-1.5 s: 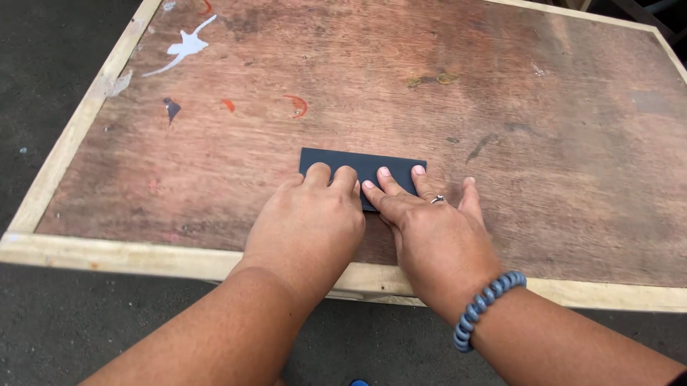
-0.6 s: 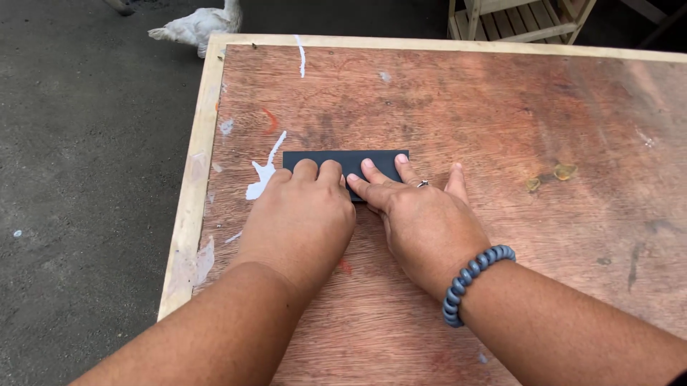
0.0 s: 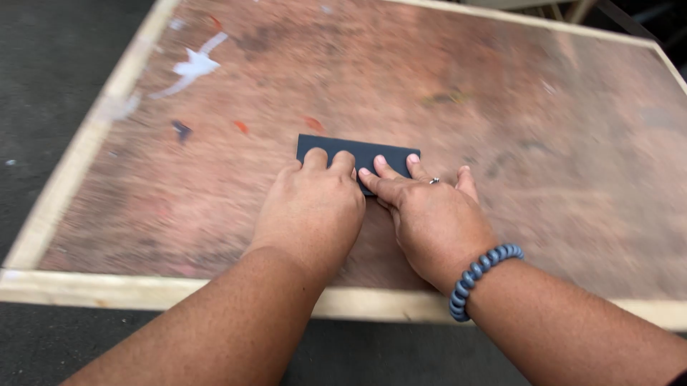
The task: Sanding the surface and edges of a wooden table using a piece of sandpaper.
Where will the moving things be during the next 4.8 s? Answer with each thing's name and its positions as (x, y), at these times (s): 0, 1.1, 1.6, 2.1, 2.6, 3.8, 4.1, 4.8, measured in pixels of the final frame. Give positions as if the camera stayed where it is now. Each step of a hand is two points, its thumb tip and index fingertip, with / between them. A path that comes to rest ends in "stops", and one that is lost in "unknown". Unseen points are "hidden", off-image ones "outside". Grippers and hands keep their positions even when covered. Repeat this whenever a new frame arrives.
folded dark gray sandpaper: (357, 166) (125, 225) (134, 154) (190, 59) (195, 93) (338, 29) (272, 15) outside
left hand: (340, 206)/(334, 204) (97, 293)/(106, 270) (117, 206)/(128, 189) (171, 86)/(179, 81) (146, 123)/(170, 112) (313, 27)/(330, 37) (246, 5)/(272, 12) outside
right hand: (392, 196)/(361, 172) (184, 269)/(138, 224) (180, 186)/(155, 155) (223, 93)/(207, 69) (195, 135)/(195, 103) (319, 48)/(338, 36) (243, 28)/(269, 22) outside

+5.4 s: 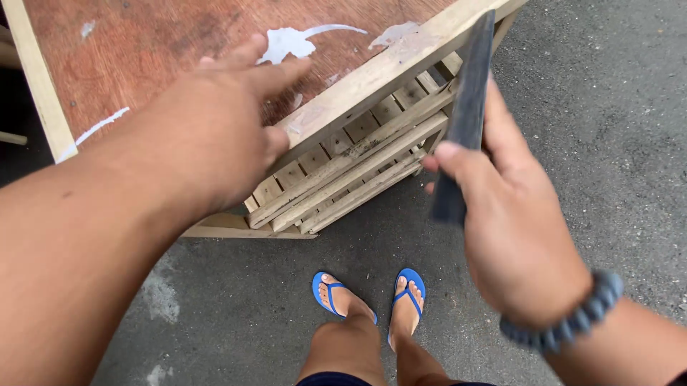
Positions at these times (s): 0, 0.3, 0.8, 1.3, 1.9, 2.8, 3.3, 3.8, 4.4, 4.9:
folded dark gray sandpaper: (468, 120) (371, 97) (365, 81) (451, 85) (440, 136) (56, 267) (141, 216) (131, 210) (128, 158) (125, 156)
left hand: (278, 122)/(299, 41) (281, 102)/(324, 51) (300, 112)/(330, 64) (302, 121)/(364, 94) (329, 121)/(393, 87) (94, 292)/(81, 295) (138, 183)/(168, 200) (143, 226)/(129, 204) (133, 175)/(144, 160) (132, 172)/(131, 162)
right hand: (443, 151)/(472, 67) (339, 99)/(333, 74) (345, 79)/(345, 98) (429, 76)/(405, 71) (444, 99)/(414, 108) (359, 187)/(327, 177) (272, 169)/(236, 165) (136, 145)/(96, 121) (173, 150)/(113, 120) (172, 153)/(117, 126)

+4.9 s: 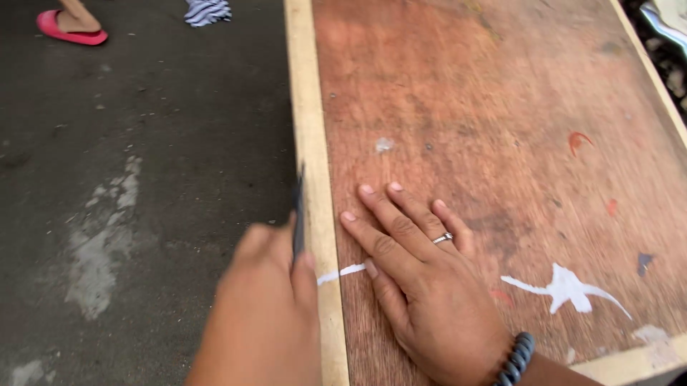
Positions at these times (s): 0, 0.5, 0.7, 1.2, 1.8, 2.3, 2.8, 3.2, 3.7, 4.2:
folded dark gray sandpaper: (298, 223) (342, 230) (357, 306) (370, 361) outside (528, 381) (500, 379) (490, 385) (507, 381) (529, 381)
left hand: (302, 250)/(293, 225) (349, 269)/(344, 242) outside/(346, 338) outside outside/(485, 380) (557, 368)/(514, 344) (525, 370)/(486, 379) (505, 374)/outside (524, 369)/(502, 381) (564, 354)/(523, 376)
right hand: (370, 271)/(345, 217) (416, 284)/(377, 228) (438, 277)/(404, 227) (552, 356)/(498, 312) (523, 284)/(475, 253) (586, 272)/(542, 260) (605, 280)/(552, 269) (595, 282)/(545, 272) (598, 276)/(544, 272) (604, 275)/(543, 272)

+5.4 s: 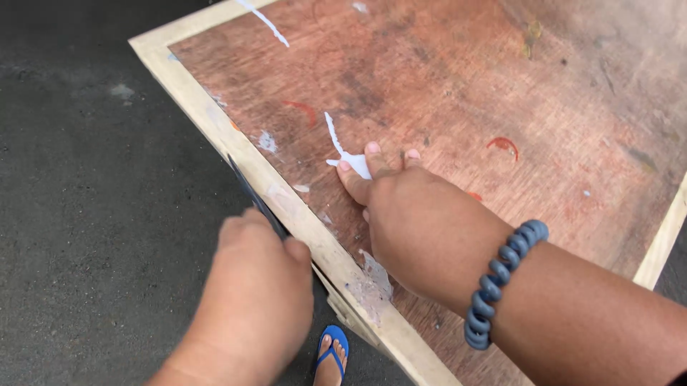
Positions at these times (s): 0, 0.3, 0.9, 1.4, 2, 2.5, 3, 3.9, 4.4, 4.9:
folded dark gray sandpaper: (274, 222) (194, 126) (231, 204) (298, 236) (365, 329) (386, 325) (412, 339) outside outside outside
left hand: (292, 238)/(271, 231) (225, 131)/(229, 152) (290, 232)/(277, 253) (363, 281)/(359, 273) (411, 375)/(388, 356) (424, 363)/(409, 356) (441, 361)/(416, 357) outside/(459, 373) outside outside/(583, 360)
right hand: (391, 216)/(344, 155) (400, 211)/(341, 159) (460, 371)/(405, 227) (472, 329)/(429, 219) (516, 330)/(467, 220) (523, 328)/(474, 223) (538, 328)/(489, 224) (551, 299)/(505, 229) (576, 258)/(535, 191) (581, 255)/(553, 200)

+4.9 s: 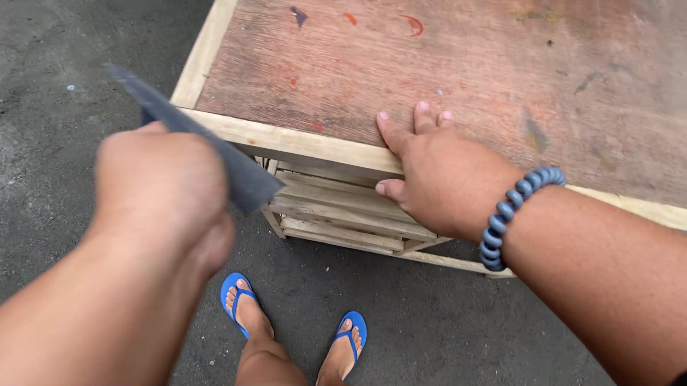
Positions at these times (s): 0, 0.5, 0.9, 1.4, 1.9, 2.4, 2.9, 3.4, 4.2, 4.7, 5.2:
folded dark gray sandpaper: (199, 139) (211, 189) (266, 246) (255, 187) (234, 178) (333, 199) (427, 208) (501, 230) (471, 212) (462, 226) (518, 247)
left hand: (204, 139)/(226, 112) (215, 227)/(210, 194) (218, 247)/(186, 195) (185, 73)/(238, 91) (218, 93)/(290, 95) (266, 135)/(296, 82) (287, 128)/(300, 86) (405, 178)/(424, 114) (406, 177)/(421, 116) (387, 186)/(407, 122) (494, 194)/(519, 144)
right hand: (385, 182)/(387, 106) (312, 236)/(345, 188) (291, 291)/(305, 275) (230, 194)/(242, 183) (239, 156)/(236, 147) (340, 196)/(317, 182) (432, 193)/(401, 177) (511, 224)/(474, 207) (491, 204)/(449, 193) (476, 220)/(443, 203) (553, 244)/(517, 233)

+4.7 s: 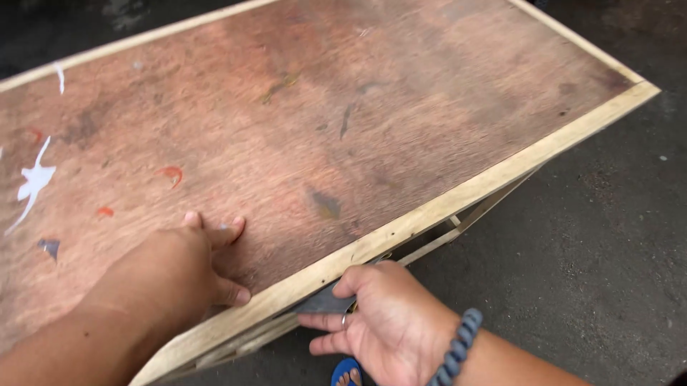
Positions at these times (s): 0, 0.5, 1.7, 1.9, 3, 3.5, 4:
folded dark gray sandpaper: (331, 298) (406, 272) (480, 207) (539, 176) (566, 159) (575, 146) (613, 131)
left hand: (237, 306)/(236, 219) (341, 249)/(345, 181) (384, 237)/(379, 172) (377, 240)/(372, 178) (418, 197)/(426, 153) (407, 202)/(414, 154) (452, 184)/(423, 169)
right hand: (332, 293)/(310, 279) (430, 254)/(404, 253) (507, 182)/(456, 192) (564, 152)/(518, 167) (600, 134)/(571, 158) (602, 125)/(577, 147) (624, 109)/(595, 124)

